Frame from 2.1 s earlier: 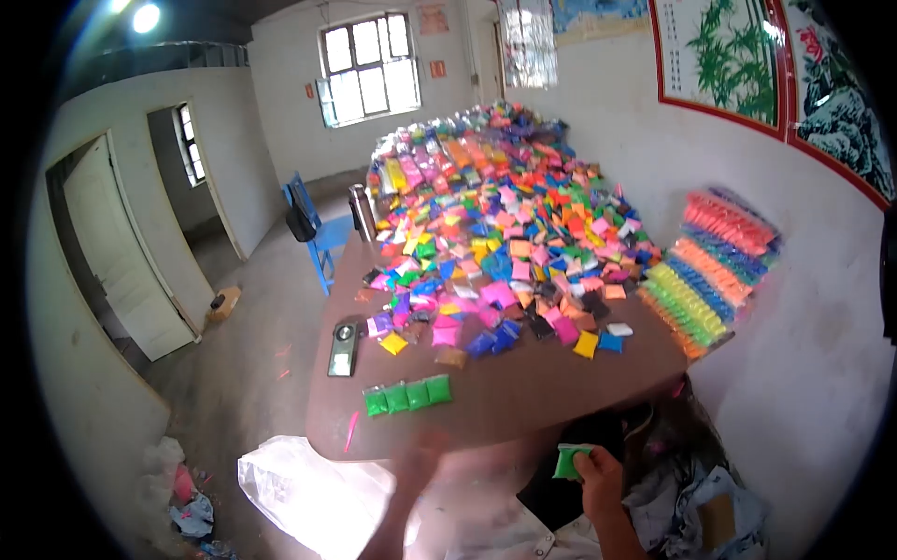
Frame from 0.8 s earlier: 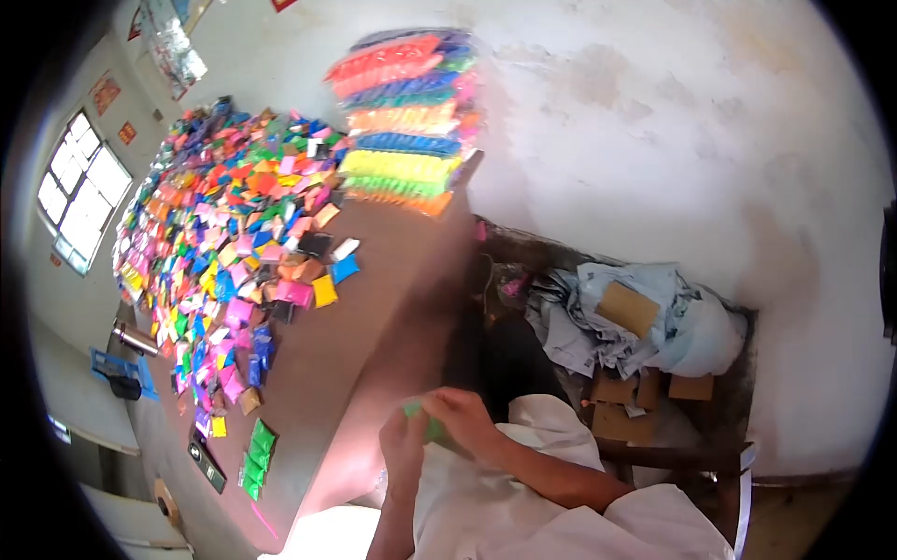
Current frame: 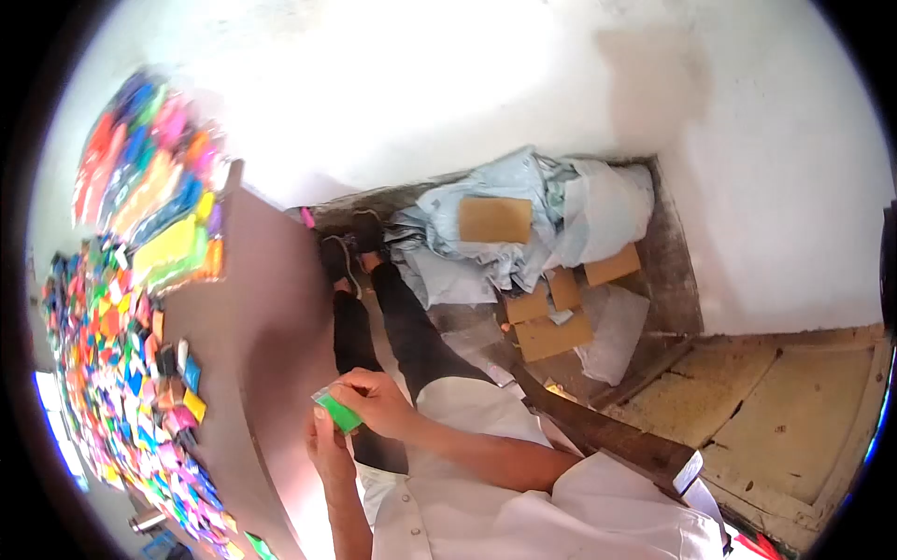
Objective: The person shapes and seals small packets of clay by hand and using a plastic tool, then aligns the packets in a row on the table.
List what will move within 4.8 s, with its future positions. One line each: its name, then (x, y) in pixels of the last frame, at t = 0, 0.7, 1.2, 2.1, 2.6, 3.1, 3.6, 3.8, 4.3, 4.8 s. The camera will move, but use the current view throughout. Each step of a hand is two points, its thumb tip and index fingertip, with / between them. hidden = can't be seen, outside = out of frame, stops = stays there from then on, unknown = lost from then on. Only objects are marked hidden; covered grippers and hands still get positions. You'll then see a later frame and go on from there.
green clay packet: (338, 410) (358, 387) (346, 393) (359, 392) (365, 398) (370, 404) (371, 403) (367, 403) (366, 397) (371, 395)
left hand: (322, 408)/(336, 405) (340, 371)/(349, 379) (340, 398)/(350, 398) (361, 402)/(364, 400) (360, 399)/(361, 399) (355, 397)/(357, 402) (368, 401)/(369, 390) (365, 401)/(366, 390) (368, 402)/(373, 395) (378, 403)/(378, 397)
right hand: (337, 389)/(331, 394) (353, 371)/(347, 367) (346, 386)/(342, 384) (359, 384)/(358, 390) (362, 387)/(358, 389) (365, 391)/(363, 392) (365, 386)/(366, 389) (364, 390)/(364, 393) (367, 389)/(368, 391) (373, 388)/(371, 387)

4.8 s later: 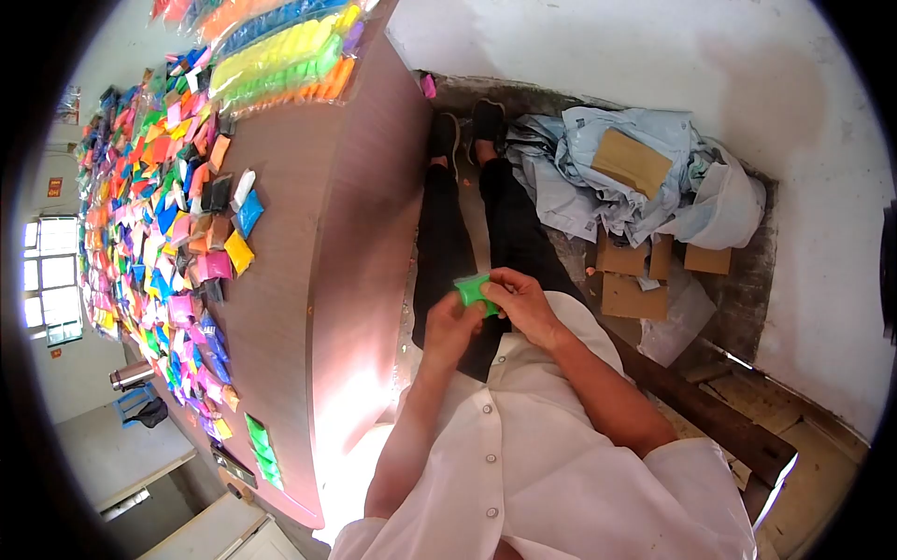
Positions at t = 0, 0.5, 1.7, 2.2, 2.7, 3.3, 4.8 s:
green clay packet: (476, 294) (477, 294) (494, 271) (517, 260) (515, 258) (478, 301) (465, 312)
left hand: (483, 306)/(482, 298) (483, 309)/(484, 297) (464, 305)/(466, 293) (419, 325)/(430, 320) (408, 364)/(424, 347) (465, 280)/(468, 282) (448, 300)/(453, 303)
right hand: (485, 286)/(479, 284) (486, 285)/(480, 286) (507, 261)/(506, 268) (530, 253)/(527, 259) (528, 249)/(528, 256) (486, 284)/(480, 283) (463, 328)/(471, 328)

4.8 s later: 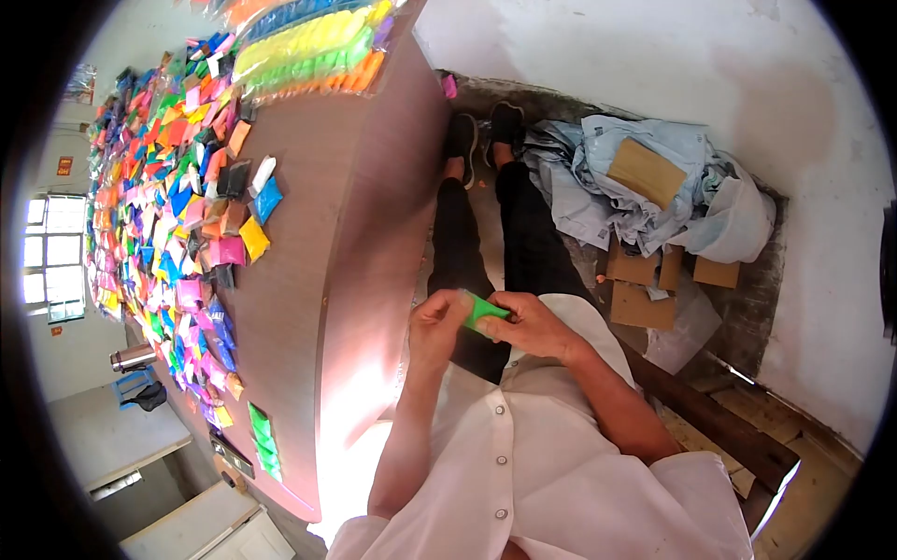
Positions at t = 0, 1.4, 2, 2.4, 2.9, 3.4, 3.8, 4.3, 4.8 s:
green clay packet: (482, 311) (481, 306) (477, 334) (445, 374) (397, 375) (313, 358) (275, 348) (254, 326) (262, 312)
left hand: (466, 298)/(470, 301) (471, 312)/(472, 314) (466, 337)/(466, 330) (423, 371)/(428, 364) (384, 385)/(385, 380) (304, 368)/(306, 357) (266, 361)/(270, 349) (249, 342)/(251, 333) (253, 330)/(252, 320)
right hand: (479, 326)/(487, 327) (483, 320)/(482, 315) (481, 344)/(481, 333) (454, 373)/(451, 362) (412, 377)/(406, 368) (323, 358)/(317, 347) (283, 349)/(283, 339) (258, 318)/(260, 310) (263, 296)/(269, 291)

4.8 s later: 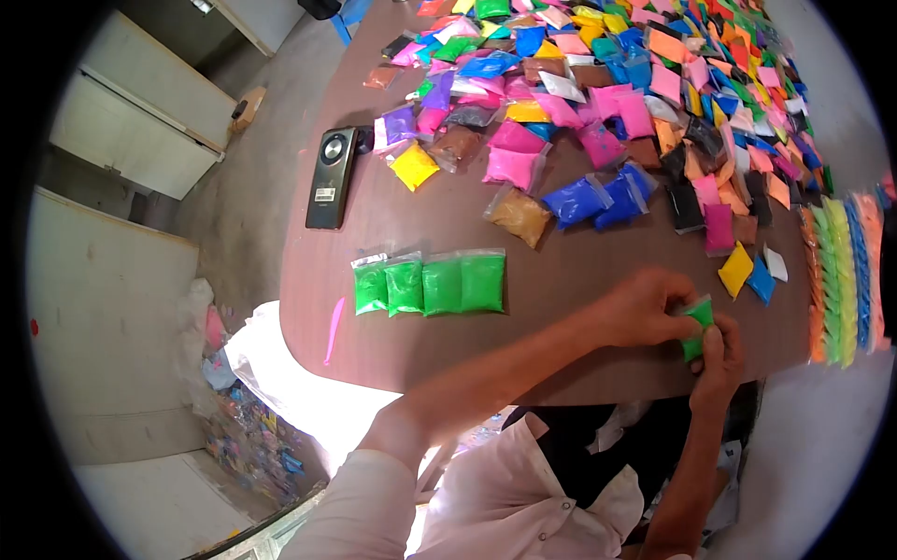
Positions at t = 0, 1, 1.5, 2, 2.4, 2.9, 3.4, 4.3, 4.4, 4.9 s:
green clay packet: (697, 326) (691, 341) (695, 333) (702, 325) (703, 327) (699, 327) (713, 331) (706, 445) (698, 453) (665, 485)
left hand: (689, 329)/(689, 314) (683, 346)/(681, 330) (689, 345)/(678, 329) (686, 346)/(678, 332) (685, 356)/(681, 337) (688, 349)/(689, 336) (684, 345)/(697, 340) (630, 479)/(652, 452) (662, 478)/(669, 447) (663, 475)/(655, 468)
right hand: (713, 328)/(706, 319) (711, 328)/(706, 320) (717, 323)/(710, 315) (725, 319)/(709, 319) (726, 318)/(708, 330) (723, 323)/(708, 335) (743, 326)/(723, 327) (722, 442)/(710, 445) (714, 448)/(703, 451) (688, 481)/(688, 474)

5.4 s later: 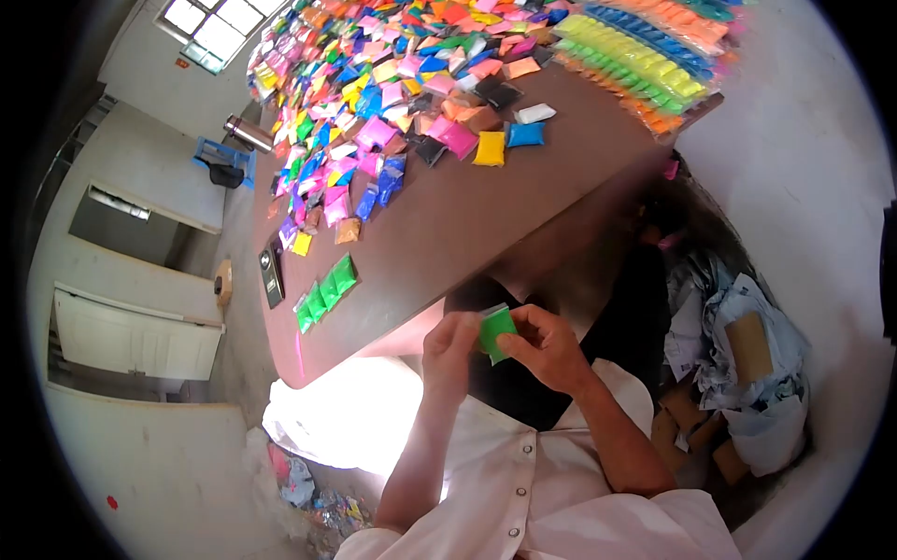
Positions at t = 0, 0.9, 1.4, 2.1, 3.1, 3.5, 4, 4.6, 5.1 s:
green clay packet: (495, 332) (475, 352) (463, 332) (427, 253) (428, 249) (418, 254) (356, 259) (346, 259) (347, 260)
left hand: (472, 320)/(480, 320) (458, 335)/(462, 336) (447, 333)/(454, 333) (328, 345)/(338, 348) (301, 348)/(304, 350) (304, 337)/(308, 342) stops
right hand: (500, 340)/(498, 325) (479, 363)/(479, 350) (473, 340)/(468, 329) (452, 277)/(445, 248) (452, 278)/(435, 243) (445, 274)/(426, 248) (377, 274)/(363, 256) (368, 273)/(352, 255) (370, 272)/(353, 255)

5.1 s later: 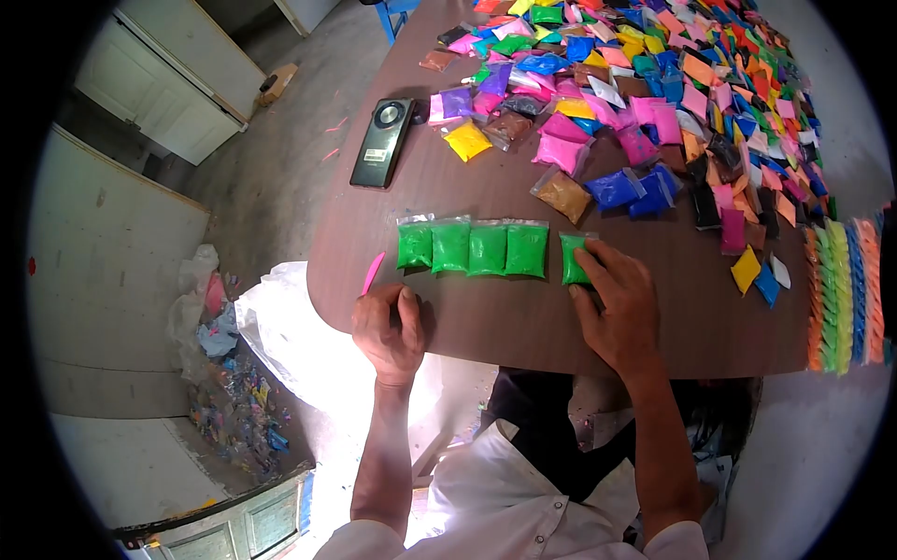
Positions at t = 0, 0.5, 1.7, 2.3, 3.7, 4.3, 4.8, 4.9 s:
peach clay packet: (698, 69) (698, 69) (698, 69) (698, 69) (698, 69) (698, 69) (714, 48) (721, 58)
left hand: (406, 292)/(404, 294) (405, 291)/(403, 294) (405, 290)/(403, 293) (416, 293)/(400, 279) (428, 273)/(425, 280) (429, 272)/(427, 277) (425, 271)/(418, 259) (422, 276)/(419, 272)

